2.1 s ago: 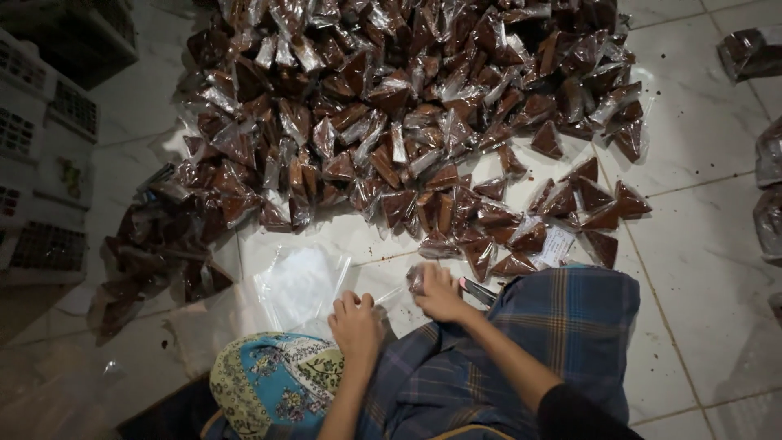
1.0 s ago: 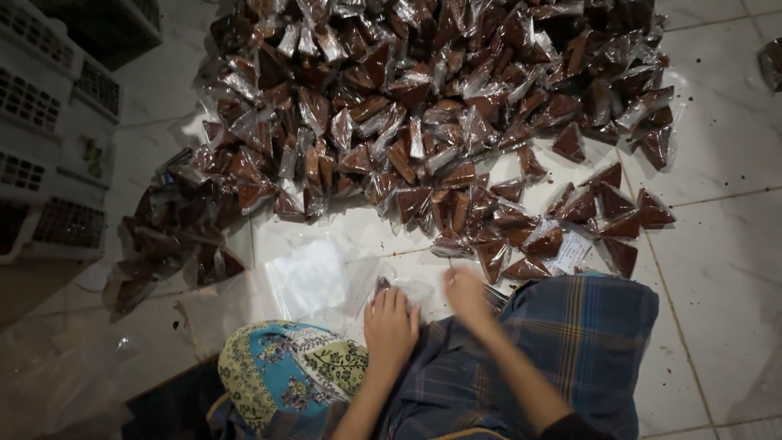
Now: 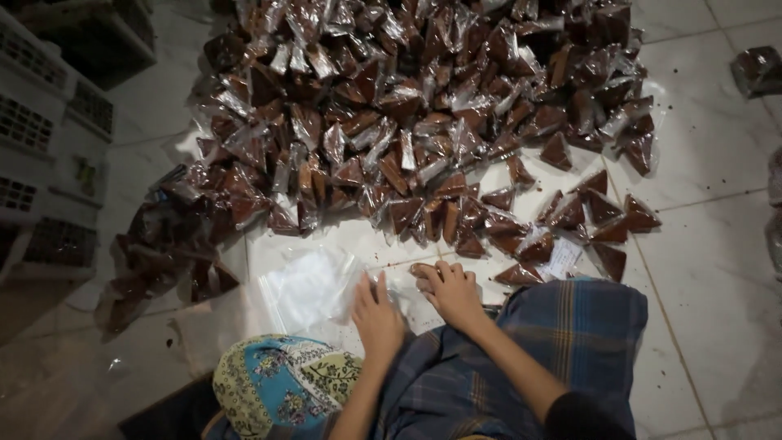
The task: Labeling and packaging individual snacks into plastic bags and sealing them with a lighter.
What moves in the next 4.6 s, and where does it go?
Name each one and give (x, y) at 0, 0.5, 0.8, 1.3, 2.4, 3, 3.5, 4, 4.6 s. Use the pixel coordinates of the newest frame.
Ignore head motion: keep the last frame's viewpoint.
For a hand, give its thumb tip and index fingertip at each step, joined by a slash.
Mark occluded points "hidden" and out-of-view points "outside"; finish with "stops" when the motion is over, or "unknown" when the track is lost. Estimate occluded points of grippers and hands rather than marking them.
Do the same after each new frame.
clear plastic bag: (381, 297) (372, 293) (364, 281) (366, 280) (362, 284) (365, 282) (361, 276) (371, 284) (361, 279)
wrapped brown triangular snack: (361, 294) (352, 279) (346, 270) (345, 270) (344, 274) (344, 274) (340, 265) (351, 276) (338, 266)
wrapped brown triangular snack: (423, 273) (400, 298) (368, 269) (368, 269) (367, 273) (367, 273) (365, 264) (376, 270) (363, 263)
wrapped brown triangular snack: (430, 285) (408, 306) hidden hidden hidden hidden hidden hidden hidden
wrapped brown triangular snack: (470, 244) (470, 244) (470, 244) (433, 253) (434, 257) (416, 277) (423, 274) (418, 272) (408, 306)
wrapped brown triangular snack: hidden hidden hidden hidden (485, 233) (469, 245) stops
left hand: (401, 306)/(384, 271) (410, 318)/(397, 276) (369, 288)/(365, 290) (376, 315)/(371, 301) (427, 273)/(399, 247) (404, 287)/(402, 285) (386, 313)/(380, 292) (394, 308)/(393, 302) (385, 303)/(385, 301)
right hand: (427, 296)/(424, 269) (417, 307)/(411, 283) (412, 294)/(408, 290) (418, 255)/(423, 261) (459, 239)/(489, 219) (421, 247)/(435, 239) (421, 299)/(419, 267) (428, 292)/(434, 251) (414, 319)/(396, 297)

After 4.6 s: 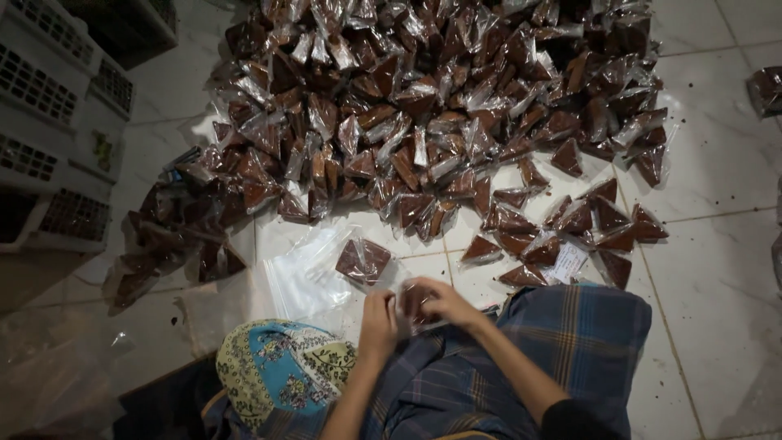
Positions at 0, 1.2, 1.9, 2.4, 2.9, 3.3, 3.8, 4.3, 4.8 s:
white paper label: (567, 263) (567, 263) (567, 263) (567, 263) (567, 263) (567, 263) (578, 259) (454, 314) (374, 274)
wrapped brown triangular snack: (418, 303) (389, 282) hidden hidden hidden hidden hidden hidden hidden
wrapped brown triangular snack: (480, 249) (490, 240) (444, 264) (404, 279) (390, 287) hidden hidden hidden hidden
left hand: (395, 298)/(395, 297) (454, 220)/(441, 212) (428, 301)/(406, 259) (410, 305)/(411, 279) (395, 311)/(400, 304) (407, 311)/(409, 275) (402, 310)/(394, 271) (403, 313)/(404, 291) (395, 283)/(391, 274)
right hand: (423, 316)/(406, 293) (473, 248)/(493, 242) (451, 286)/(440, 258) (428, 291)/(419, 270) (574, 259)/(575, 250) (570, 267)/(579, 256) (586, 252)/(583, 245) (478, 307)/(477, 305) (399, 287)/(405, 297)

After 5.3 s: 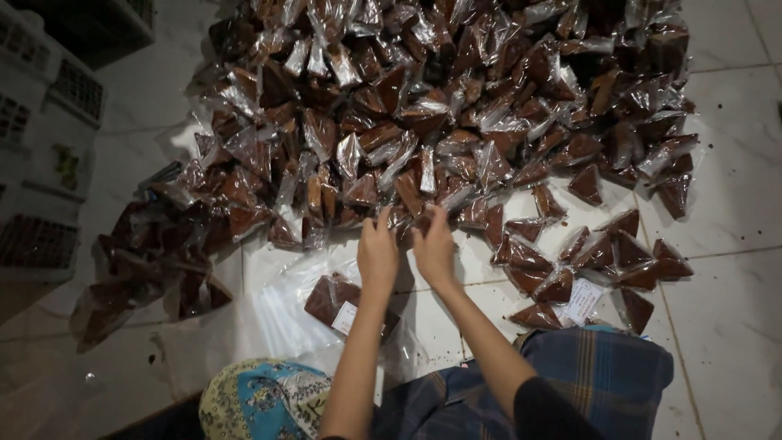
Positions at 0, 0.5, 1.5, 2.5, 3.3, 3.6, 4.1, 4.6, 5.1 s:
clear plastic bag: (354, 310) (361, 318) (379, 334) (467, 395) (456, 402) (453, 409) (468, 409) (469, 400) (460, 384)
small pink and metal stapler: hidden hidden hidden hidden hidden hidden hidden (497, 340) (544, 315)
white paper label: (346, 318) (364, 329) (398, 348) hidden hidden hidden hidden hidden hidden
wrapped brown triangular snack: (417, 229) (447, 313) (444, 382) hidden hidden hidden hidden hidden hidden
left hand: (395, 234)/(386, 210) (414, 351)/(412, 317) (438, 382)/(427, 354) (459, 405)/(452, 387) (469, 435)/(466, 424) (462, 434)/(455, 415) (470, 422)/(464, 396) (465, 403)/(462, 389) (468, 400)/(469, 379)
right hand: (412, 232)/(435, 211) (438, 318)/(449, 286) (446, 347)/(433, 352) (522, 401)/(515, 382) (481, 420)/(480, 404) outside/(463, 428) (478, 359)/(471, 359) (501, 320)/(491, 321) (565, 286)/(550, 279)

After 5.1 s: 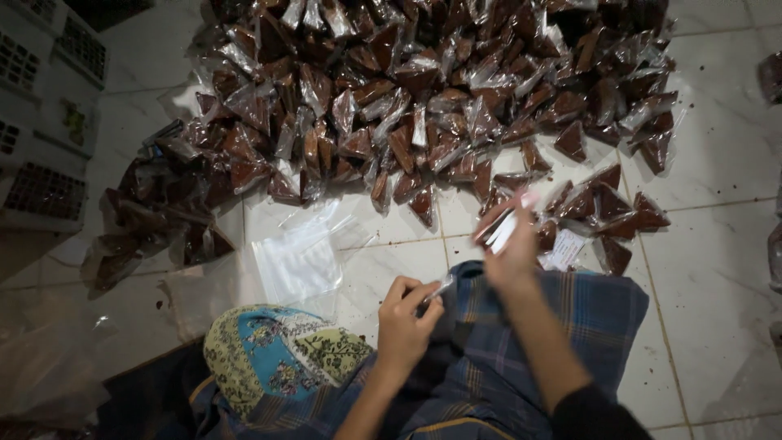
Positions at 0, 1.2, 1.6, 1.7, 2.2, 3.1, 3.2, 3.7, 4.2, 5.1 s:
clear plastic bag: hidden hidden hidden hidden (360, 259) (358, 261) (358, 258) (366, 260) (364, 254) (375, 246)
small pink and metal stapler: (503, 225) (439, 220) stops
wrapped brown triangular snack: hidden hidden hidden hidden (388, 213) (388, 243) (406, 240) (423, 236) (380, 255) hidden
wrapped brown triangular snack: hidden hidden hidden hidden (355, 192) (355, 192) (355, 192) (355, 192) (355, 192) (412, 225)
wrapped brown triangular snack: hidden hidden hidden hidden hidden (445, 214) (445, 214) (445, 214) (445, 214) (415, 228)
right hand: (521, 196)/(511, 195) (307, 191)/(317, 172) (264, 171)/(260, 139) (291, 171)/(291, 139) (403, 183)/(399, 147) (380, 251)/(384, 238) (387, 240)/(409, 228) (409, 255)/(429, 222) (388, 268)/(389, 253) (404, 245)/(418, 218)

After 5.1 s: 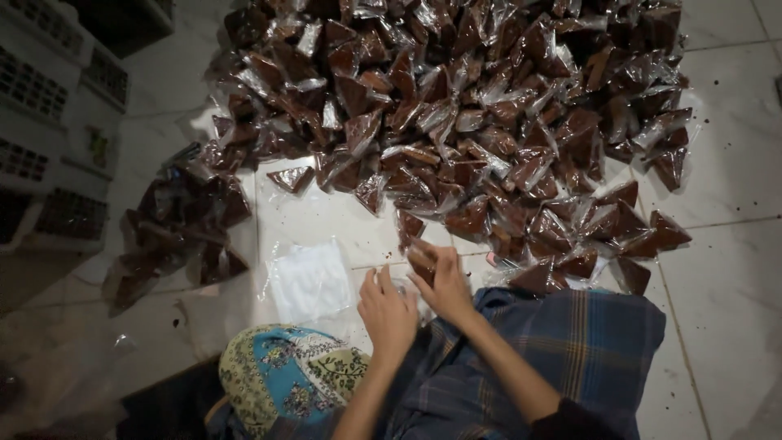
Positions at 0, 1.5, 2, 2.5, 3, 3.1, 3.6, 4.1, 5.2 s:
clear plastic bag: (385, 287) (368, 299) (368, 299) (368, 299) (368, 299) (368, 299) (368, 299) (368, 299) (376, 301)
small pink and metal stapler: (449, 254) (449, 254) (449, 254) (476, 268) (448, 298) (448, 294) (457, 252) stops
wrapped brown triangular snack: (422, 260) (372, 287) stops
wrapped brown triangular snack: (425, 268) (451, 323) (429, 352) (434, 356) (429, 350) (428, 348) (426, 331) (379, 370) (426, 347)
wrapped brown triangular snack: (409, 227) (409, 227) (409, 227) (409, 227) (409, 227) (409, 227) (399, 230) (419, 277) (432, 350)
left hand: (416, 289)/(391, 265) (462, 328)/(449, 302) (424, 335)/(425, 334) (420, 331)/(423, 326) (430, 329)/(425, 332) (432, 330)/(427, 330) (422, 323)/(426, 320) (353, 320)/(378, 297) (396, 336)/(390, 325)
right hand: (413, 279)/(426, 251) (449, 313)/(449, 306) (434, 340)/(429, 330) (478, 279)/(481, 267) (440, 295)/(434, 314) (440, 287)/(434, 314) (390, 244)/(408, 216) (419, 270)/(432, 257) (439, 348)/(418, 326)

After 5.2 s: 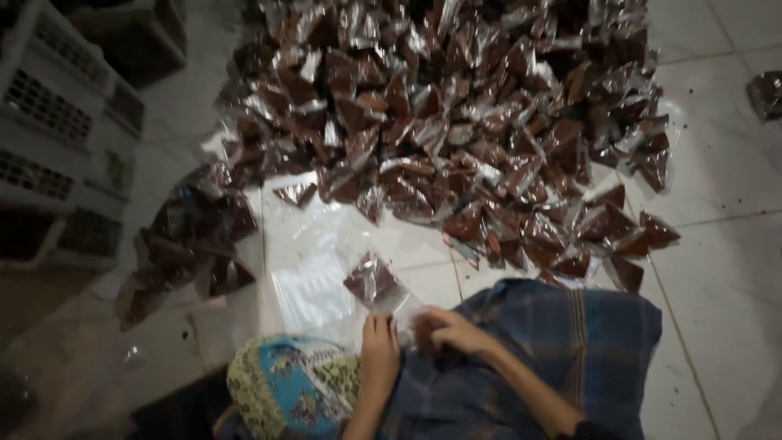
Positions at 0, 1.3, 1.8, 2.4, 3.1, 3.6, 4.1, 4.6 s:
clear plastic bag: (379, 291) (388, 293) (377, 282) (377, 288) (377, 288) (378, 285) (376, 278) (380, 274)
wrapped brown triangular snack: (425, 330) (420, 309) hidden hidden hidden hidden hidden hidden
wrapped brown triangular snack: hidden hidden hidden (446, 192) (397, 259) (442, 285) (426, 294) (408, 276)
wrapped brown triangular snack: hidden hidden hidden (476, 207) (449, 251) stops
left hand: (398, 325)/(392, 314) (413, 327)/(412, 320) (416, 311)/(414, 292) (459, 200)/(441, 180) (395, 259)/(380, 247) (425, 315)/(400, 276) (421, 320)/(421, 289) (407, 290)/(389, 277)
right hand: (439, 336)/(419, 316) (422, 290)/(417, 283) (418, 315)/(412, 302) (457, 222)/(479, 208) (459, 284)/(468, 269) (447, 298)/(440, 273) (433, 301)/(428, 266) (440, 280)/(440, 278)

